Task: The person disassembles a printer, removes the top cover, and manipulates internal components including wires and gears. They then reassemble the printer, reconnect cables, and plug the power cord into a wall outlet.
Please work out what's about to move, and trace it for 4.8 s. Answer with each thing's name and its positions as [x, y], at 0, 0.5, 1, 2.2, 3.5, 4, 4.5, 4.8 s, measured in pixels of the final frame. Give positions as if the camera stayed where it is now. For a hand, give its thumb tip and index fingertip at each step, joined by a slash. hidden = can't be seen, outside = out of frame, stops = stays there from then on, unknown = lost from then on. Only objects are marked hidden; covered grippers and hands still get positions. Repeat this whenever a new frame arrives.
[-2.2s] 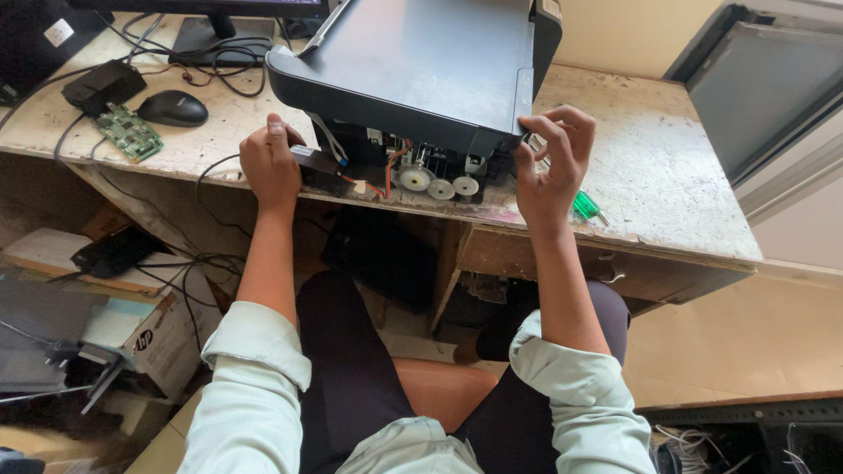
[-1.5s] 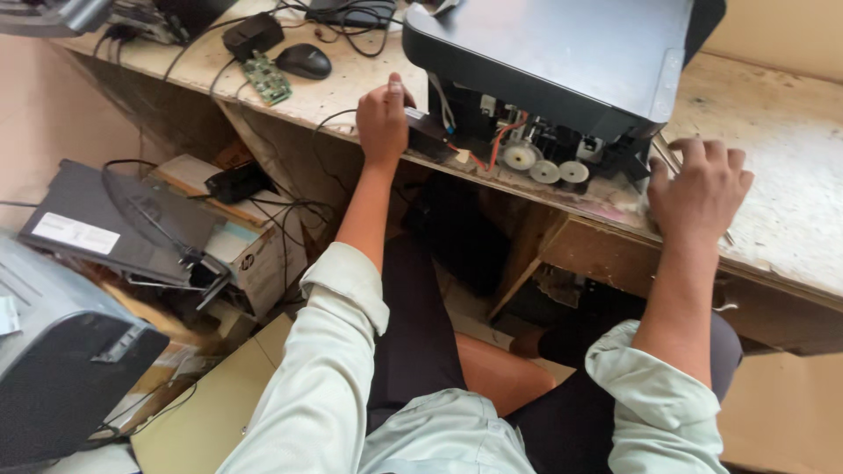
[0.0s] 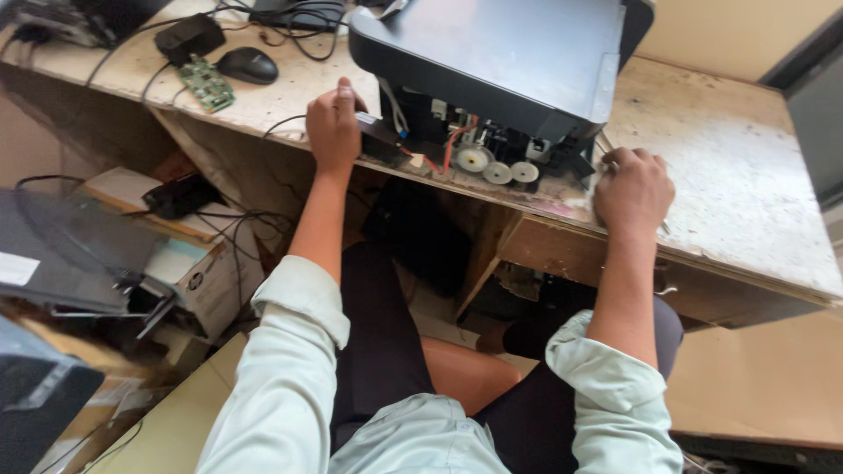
left hand: [343, 78]/[363, 110] [343, 76]/[366, 113] [343, 76]/[366, 112] [341, 76]/[365, 112] [323, 90]/[340, 120] [402, 122]/[399, 147] [459, 156]/[454, 163] [466, 152]/[460, 158]
right hand: [611, 166]/[608, 161] [610, 171]/[605, 166] [611, 170]/[606, 166] [609, 170]/[605, 164] [598, 169]/[593, 161] [592, 219]/[596, 215] [555, 234]/[561, 232] [547, 222]/[552, 221]

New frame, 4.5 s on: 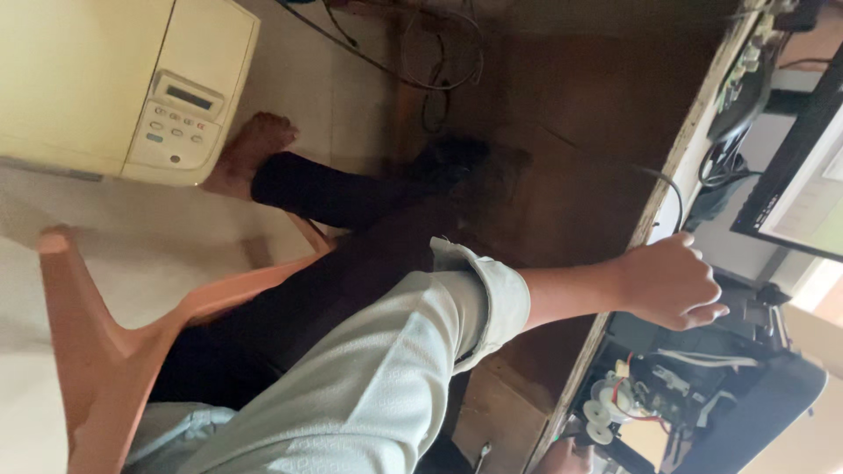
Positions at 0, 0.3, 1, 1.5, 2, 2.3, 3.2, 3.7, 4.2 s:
black power cord with plug: [408, 82] [408, 82] [408, 82] [408, 82] [408, 82] [408, 82] [408, 82] [408, 82] outside
left hand: [717, 318]/[678, 304] [721, 320]/[686, 306] [747, 321]/[707, 308] [831, 247]/[748, 242] outside outside outside outside [449, 30]/[427, 12]
right hand: [584, 420]/[586, 421] [586, 399]/[586, 399] [605, 400]/[601, 399] [689, 410]/[679, 409] [806, 382]/[786, 384] [738, 401]/[718, 405] [680, 418]/[661, 425] [682, 429]/[660, 437] unknown

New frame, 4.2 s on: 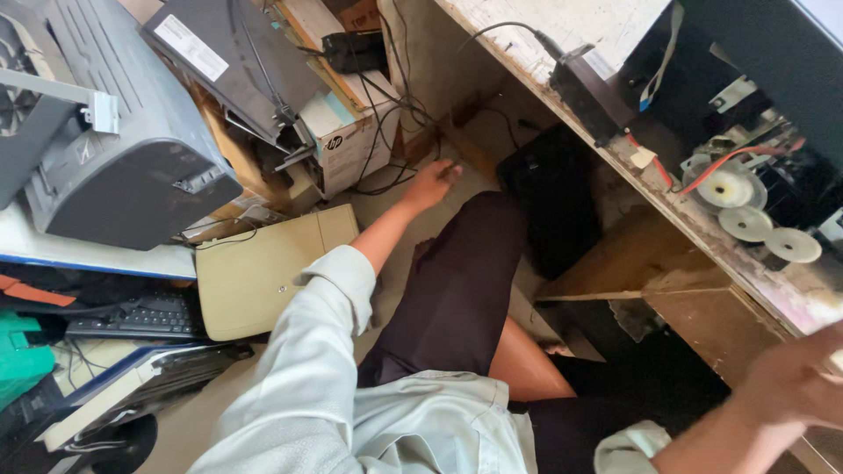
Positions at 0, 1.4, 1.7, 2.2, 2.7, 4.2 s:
black power cord with plug: [411, 155] [361, 35] outside outside outside outside
left hand: [464, 164]/[455, 155] outside outside outside outside outside

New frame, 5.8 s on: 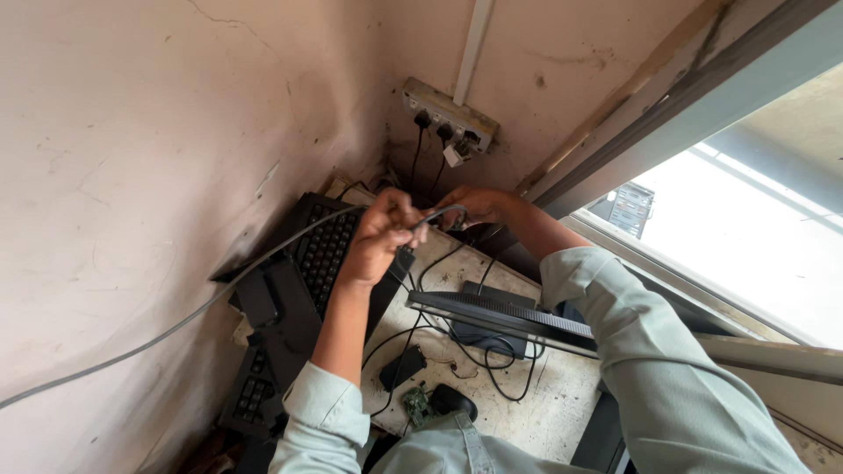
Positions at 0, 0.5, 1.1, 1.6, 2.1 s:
black power cord with plug: [437, 213] [419, 189] [478, 182] [497, 163] [474, 141]
white socket adapter: [454, 154] [454, 154] [454, 154] [454, 115] [461, 100]
left hand: [406, 234]/[406, 214] [382, 217]/[384, 204] [431, 146]/[436, 148] [442, 132]/[459, 128] [445, 124]/[456, 122]
right hand: [443, 223]/[438, 225] [455, 160]/[457, 168] [471, 175]/[490, 160] [493, 164]/[501, 142] [465, 144]/[481, 127]

